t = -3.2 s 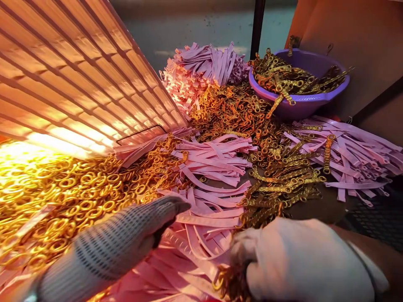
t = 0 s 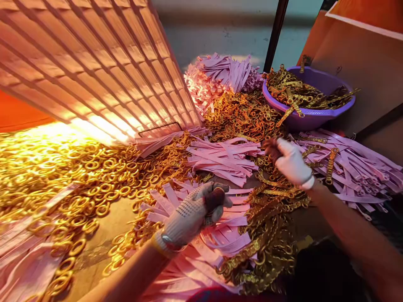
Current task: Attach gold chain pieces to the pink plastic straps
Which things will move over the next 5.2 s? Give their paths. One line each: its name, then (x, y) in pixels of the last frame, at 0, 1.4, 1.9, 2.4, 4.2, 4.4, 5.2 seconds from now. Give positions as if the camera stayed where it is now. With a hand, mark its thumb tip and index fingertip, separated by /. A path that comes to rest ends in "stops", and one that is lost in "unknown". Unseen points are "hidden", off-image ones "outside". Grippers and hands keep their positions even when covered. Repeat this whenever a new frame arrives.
gold ring chain piece: hidden (234, 196) (238, 188) (252, 174) hidden hidden hidden
left hand: (226, 192)/(228, 192) (234, 193)/(228, 206) (235, 182)/(231, 188) (251, 177)/(249, 182) unknown
right hand: (270, 149)/(265, 146) (240, 202)/(236, 194) (241, 202)/(241, 198) (256, 182)/(251, 183) (309, 162)/(308, 162) (333, 153)/(337, 152) (224, 201)/(220, 182)

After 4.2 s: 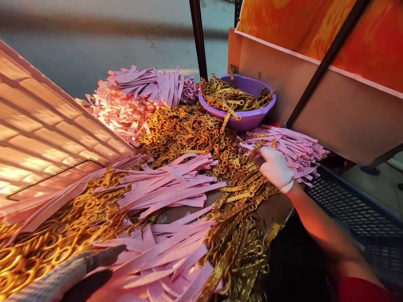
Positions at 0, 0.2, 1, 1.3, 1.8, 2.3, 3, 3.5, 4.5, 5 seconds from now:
gold ring chain piece: hidden hidden (172, 213) (179, 210) (184, 224) (188, 219) (212, 170) (204, 181) (196, 209) (196, 231)
pink plastic strap: hidden hidden hidden hidden hidden hidden hidden (191, 190) (193, 219) (177, 248)
right hand: (254, 159)/(255, 159) (275, 143)/(277, 141) (146, 255)/(151, 225) (161, 234)/(170, 207) (192, 218)/(179, 204) (192, 227)/(192, 225) (209, 183)/(211, 187) (205, 192)/(204, 194) (212, 219)/(206, 213) (212, 251)/(205, 240)

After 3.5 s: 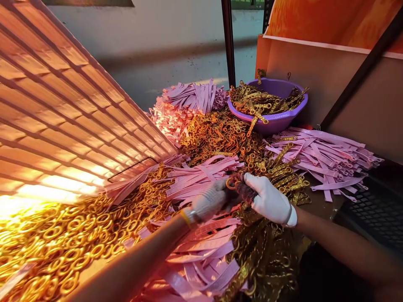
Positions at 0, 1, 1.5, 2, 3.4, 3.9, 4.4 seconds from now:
gold ring chain piece: (234, 181) (225, 207) (225, 227) hidden hidden hidden hidden
gold ring chain piece: hidden hidden hidden hidden (220, 205) (220, 215) (222, 213)
pink plastic strap: (222, 188) (222, 216) (209, 239) hidden hidden hidden hidden
left hand: (238, 189)/(237, 196) (220, 218)/(223, 227) unknown
right hand: (235, 192)/(233, 193) (239, 219)/(233, 212) (238, 250)/(233, 238) (250, 188)/(248, 190) (205, 222)/(202, 206) (225, 207)/(216, 200) (225, 225)/(228, 222)

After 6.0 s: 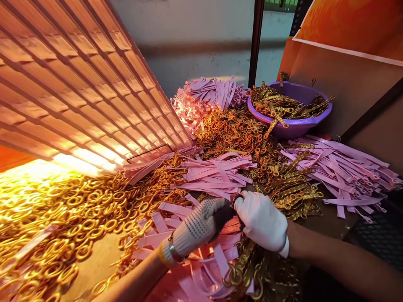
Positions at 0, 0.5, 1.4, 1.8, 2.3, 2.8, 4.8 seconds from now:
gold ring chain piece: (234, 200) (231, 210) hidden hidden hidden hidden hidden
gold ring chain piece: hidden hidden hidden hidden (221, 191) (227, 201) (229, 208)
right hand: (247, 209)/(240, 209) (246, 220)/(240, 215) (298, 167)/(293, 167) (307, 167)/(300, 164) (213, 208)/(219, 195) (217, 210)/(221, 193) unknown

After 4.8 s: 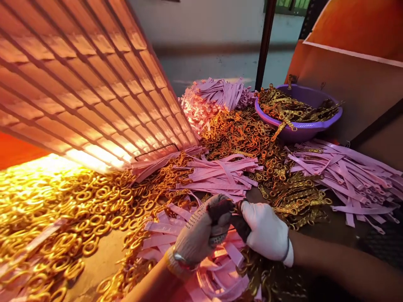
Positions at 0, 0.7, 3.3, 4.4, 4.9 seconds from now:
gold ring chain piece: (237, 210) (260, 177) hidden hidden hidden
gold ring chain piece: hidden hidden hidden (227, 205) (238, 199)
left hand: (230, 201)/(226, 211) (246, 187)/(245, 189) (190, 198)/(202, 200) (227, 207)/(225, 195) (234, 195)/(236, 190)

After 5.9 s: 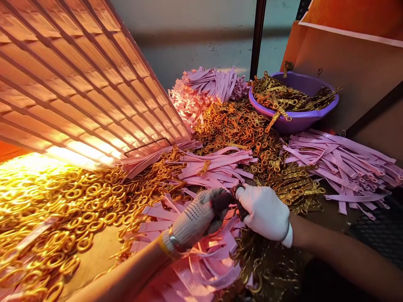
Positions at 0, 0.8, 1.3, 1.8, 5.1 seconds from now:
gold ring chain piece: (234, 198) (233, 204) (226, 208) hidden hidden
left hand: (232, 196)/(225, 213) (232, 210)/(233, 217) (216, 211)/(223, 211) (178, 213)/(182, 206) unknown
right hand: (246, 205)/(240, 200) (244, 212)/(241, 206) (236, 220)/(236, 211) (272, 190)/(268, 191) (245, 213)/(243, 199)

